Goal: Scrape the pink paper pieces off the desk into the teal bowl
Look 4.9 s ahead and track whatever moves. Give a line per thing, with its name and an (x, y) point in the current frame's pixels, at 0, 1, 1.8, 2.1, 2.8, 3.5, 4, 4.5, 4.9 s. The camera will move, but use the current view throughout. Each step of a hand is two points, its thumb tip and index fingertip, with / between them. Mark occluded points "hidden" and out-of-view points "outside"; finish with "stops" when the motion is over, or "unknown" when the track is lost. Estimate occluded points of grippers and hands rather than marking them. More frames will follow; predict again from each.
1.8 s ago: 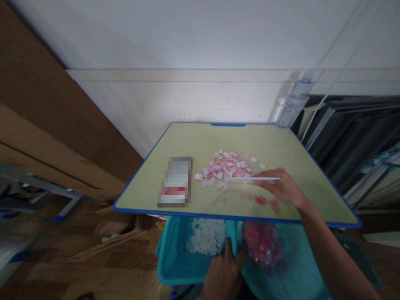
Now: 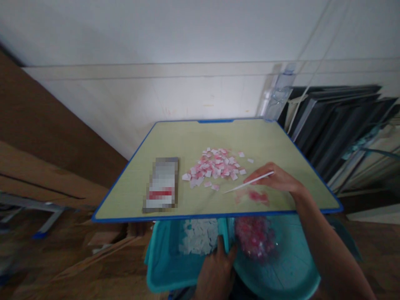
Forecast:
white plastic scraper card: (250, 182) (280, 210) (282, 218) (283, 220) (271, 175) (272, 161) (262, 152) (293, 189) (280, 178)
small bunch of translucent pink pieces: (256, 197) (271, 217) hidden hidden hidden hidden hidden hidden hidden
white paper square: (241, 154) (241, 154) (241, 154) (241, 154) (241, 154) (241, 154) (241, 154) (257, 190) (242, 194)
white paper square: (251, 161) (251, 161) (251, 161) (251, 161) (251, 161) (250, 160) (250, 175) stops
right hand: (253, 183)/(248, 184) (285, 213)/(275, 211) (288, 224)/(277, 219) (290, 225)/(277, 221) (272, 178)/(266, 178) (277, 166)/(274, 168) (266, 157)/(266, 160) (293, 193)/(291, 197) (284, 184)/(280, 184)

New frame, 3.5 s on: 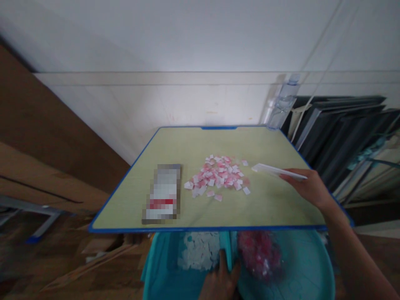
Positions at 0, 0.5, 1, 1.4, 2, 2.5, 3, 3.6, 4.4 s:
white plastic scraper card: (277, 171) (267, 161) (301, 203) (287, 189) (254, 220) (269, 204) (214, 205) (191, 211) (280, 199)
white paper square: (244, 163) (245, 163) (263, 203) (248, 207) (248, 207) (240, 210) (216, 232) hidden hidden
white paper square: (254, 169) (254, 185) (254, 185) (254, 185) (249, 209) (246, 215) (220, 226) hidden hidden
white paper square: (246, 190) (246, 190) (246, 190) (246, 190) (246, 190) (246, 190) (246, 190) (246, 190) (245, 202)
right hand: (283, 177)/(280, 178) (271, 167)/(271, 169) (302, 207)/(299, 211) (292, 197)/(287, 196) (258, 220)/(251, 220) (272, 210)/(276, 216) (221, 209)/(223, 212) (197, 216)/(196, 218) (282, 205)/(278, 206)

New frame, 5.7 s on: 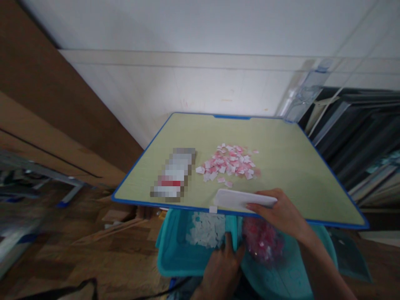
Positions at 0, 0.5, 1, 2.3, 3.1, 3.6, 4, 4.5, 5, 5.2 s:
white plastic scraper card: (244, 200) (258, 186) (267, 187) (254, 190) (262, 201) (254, 198) (248, 192) (258, 193) (243, 205) (245, 194)
white paper square: (229, 184) (231, 186) (233, 188) (219, 199) (227, 201) (220, 206) (214, 211) (214, 211) hidden hidden
right hand: (247, 205)/(247, 208) (260, 192)/(256, 193) (269, 191)/(266, 192) (255, 197)/(254, 199) (264, 206)/(266, 212) (256, 203)/(255, 206) (250, 199)/(251, 203) (259, 198)/(263, 203) (248, 208)/(250, 214) (248, 199)/(256, 208)

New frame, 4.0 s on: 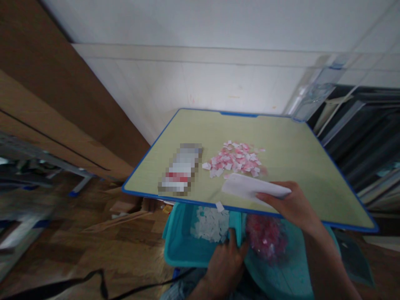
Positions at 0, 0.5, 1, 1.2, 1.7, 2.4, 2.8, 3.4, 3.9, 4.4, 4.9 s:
white plastic scraper card: (254, 189) (264, 191) (249, 202) (251, 191) (286, 188) (305, 178) (300, 175) (297, 159) (297, 165) (277, 156) (290, 174)
right hand: (256, 196)/(257, 200) (265, 195)/(269, 200) (254, 205)/(256, 211) (253, 196)/(261, 206) (287, 192)/(290, 196) (309, 185)/(308, 182) (305, 181)/(299, 180) (301, 165)/(297, 166) (303, 171)/(302, 176) (280, 162)/(278, 165) (296, 179)/(289, 180)

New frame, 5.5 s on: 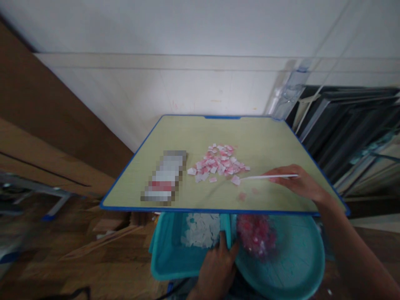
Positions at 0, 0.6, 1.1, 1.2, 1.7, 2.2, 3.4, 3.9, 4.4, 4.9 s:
white plastic scraper card: (269, 177) (267, 175) (270, 173) (265, 172) (282, 170) (262, 176) (286, 201) (285, 199) (290, 206) (288, 179)
right hand: (271, 179)/(264, 179) (268, 178)/(259, 177) (271, 177)/(262, 177) (268, 176)/(259, 176) (285, 174)/(282, 175) (264, 180)/(262, 181) (294, 203)/(282, 205) (295, 207)/(307, 214) (298, 211)/(295, 214) (290, 186)/(283, 182)

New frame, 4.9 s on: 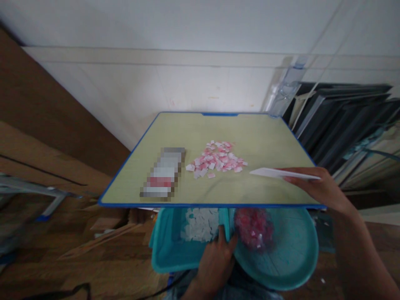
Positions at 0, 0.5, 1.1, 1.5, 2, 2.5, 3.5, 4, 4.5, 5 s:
white plastic scraper card: (283, 173) (273, 169) (270, 171) (273, 171) (253, 175) (257, 177) (268, 175) (277, 175) (286, 179) (284, 176)
white paper square: hidden hidden (237, 174) (237, 176) (223, 187) (218, 194) stops
pink and white paper square: hidden hidden hidden hidden hidden hidden (236, 181) (242, 179) (253, 183) (255, 181)
right hand: (285, 180)/(279, 176) (273, 174)/(273, 178) (270, 174)/(278, 181) (274, 177)/(279, 182) (255, 180)/(260, 185) (260, 180)/(260, 181) (270, 180)/(273, 185) (278, 182)/(279, 186) (288, 183)/(285, 185) (287, 182)/(283, 182)

